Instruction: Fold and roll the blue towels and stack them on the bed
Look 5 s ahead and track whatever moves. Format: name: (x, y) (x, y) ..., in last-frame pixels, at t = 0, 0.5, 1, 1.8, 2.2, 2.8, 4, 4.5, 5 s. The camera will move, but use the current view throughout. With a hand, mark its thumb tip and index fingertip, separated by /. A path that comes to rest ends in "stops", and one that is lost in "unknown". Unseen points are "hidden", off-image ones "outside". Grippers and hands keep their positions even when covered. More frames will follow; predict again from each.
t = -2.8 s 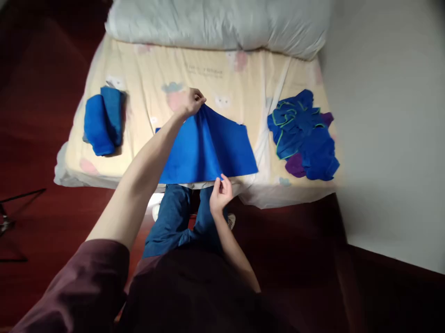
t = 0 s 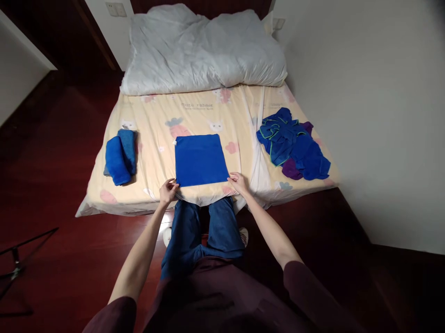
blue towel: (200, 160) (201, 165) stops
left hand: (178, 184)/(176, 179) (176, 192)/(175, 187) (180, 193)/(175, 189) (178, 160)/(175, 163) (178, 145)/(176, 146) (193, 179)/(192, 169) (189, 168)/(184, 158) (197, 162)/(193, 153) (196, 153)/(188, 144)
right hand: (226, 177)/(228, 175) (229, 185)/(231, 184) (229, 187)/(230, 188) (226, 184)/(228, 188) (227, 184)/(231, 190) (227, 185)/(230, 188) (199, 154)/(200, 147) (200, 153)/(200, 144) (204, 152)/(207, 145)

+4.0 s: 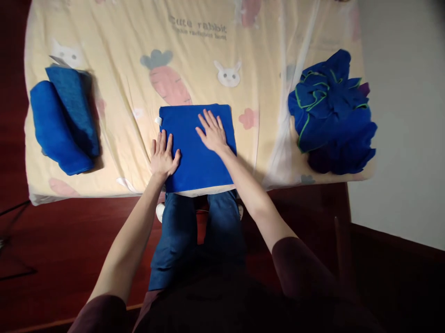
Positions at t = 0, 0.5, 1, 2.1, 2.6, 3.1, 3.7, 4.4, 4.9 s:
left hand: (181, 150)/(172, 133) (193, 143)/(186, 126) (192, 126)/(179, 108) (176, 201)/(169, 184) (166, 218)/(166, 212) unknown
right hand: (196, 128)/(198, 114) (198, 127)/(199, 110) (203, 124)/(208, 111) (237, 186)/(238, 172) (244, 188)/(244, 181) (239, 182)/(239, 175) (230, 175)/(227, 173) (234, 191)/(229, 172) (231, 185)/(229, 171)

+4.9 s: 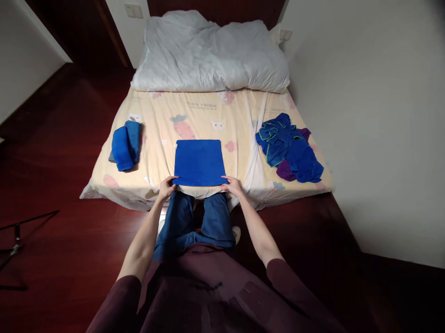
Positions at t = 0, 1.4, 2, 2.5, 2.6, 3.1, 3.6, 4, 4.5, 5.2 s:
left hand: (176, 185)/(178, 178) (177, 179)/(177, 180) (175, 177)/(174, 179) (176, 177)/(174, 179) (176, 177)/(173, 177) (191, 191)/(195, 180) (180, 184)/(182, 173) (177, 183)/(182, 173) (176, 183)/(178, 180) (176, 178)/(174, 181)
right hand: (221, 185)/(220, 177) (223, 179)/(222, 177) (223, 174)/(224, 179) (222, 174)/(224, 176) (222, 173)/(224, 174) (210, 186)/(205, 178) (219, 182)/(217, 173) (220, 180)/(217, 175) (227, 183)/(222, 178) (226, 174)/(228, 181)

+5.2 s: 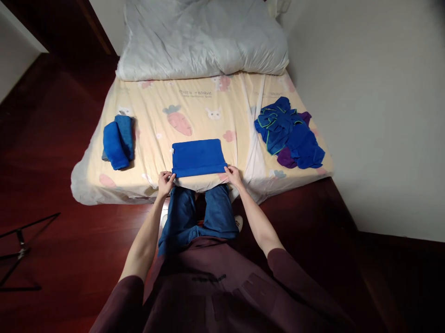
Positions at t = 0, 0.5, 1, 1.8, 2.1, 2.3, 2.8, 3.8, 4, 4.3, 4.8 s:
left hand: (174, 174)/(173, 177) (174, 173)/(173, 177) (175, 173)/(172, 176) (179, 178)/(176, 172) (194, 183)/(194, 172) (190, 181)/(190, 169) (182, 173)/(185, 165) (176, 182)/(180, 174) (173, 177)/(175, 173) (174, 174)/(174, 175) (173, 176)/(174, 179)
right hand: (225, 166)/(228, 173) (224, 165)/(227, 172) (224, 164)/(227, 173) (222, 169)/(224, 166) (210, 178)/(209, 169) (213, 175)/(211, 166) (219, 170)/(214, 162) (224, 173)/(220, 169) (223, 168)/(223, 169) stops

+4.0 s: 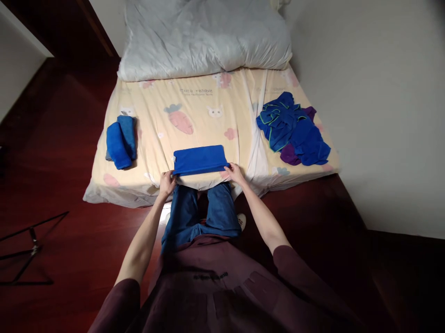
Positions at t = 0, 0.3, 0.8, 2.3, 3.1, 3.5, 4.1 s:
left hand: (175, 176)/(177, 172) (176, 173)/(176, 173) (175, 175)/(176, 177) (200, 185)/(202, 172) (183, 173)/(186, 164) (178, 177)/(183, 167) (178, 174)/(178, 172)
right hand: (225, 166)/(224, 167) (226, 163)/(226, 168) (226, 163)/(226, 168) (207, 180)/(201, 171) (222, 170)/(215, 160) (226, 170)/(219, 162) (225, 165)/(225, 165)

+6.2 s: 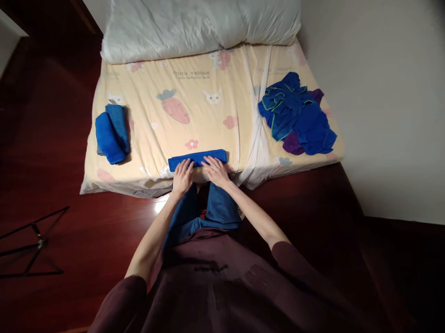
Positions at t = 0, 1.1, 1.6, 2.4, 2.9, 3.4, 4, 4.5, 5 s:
blue towel: (197, 159) (199, 159) (197, 162) (188, 149) (167, 142) (118, 130) (112, 132) (120, 139) (121, 132)
left hand: (191, 173)/(193, 162) (173, 173)/(177, 159) (186, 168)/(183, 170) (177, 143)/(176, 143) (149, 134)/(150, 128) (104, 127)/(102, 117) (100, 133)/(99, 126) (110, 138)/(109, 133) (111, 135)/(81, 118)
right hand: (207, 169)/(201, 162) (227, 163)/(219, 153) (215, 162)/(209, 159) (207, 163)/(204, 143) (168, 158)/(172, 145) (126, 151)/(133, 142) (117, 151)/(122, 143) (129, 154)/(133, 149) (126, 152)/(131, 135)

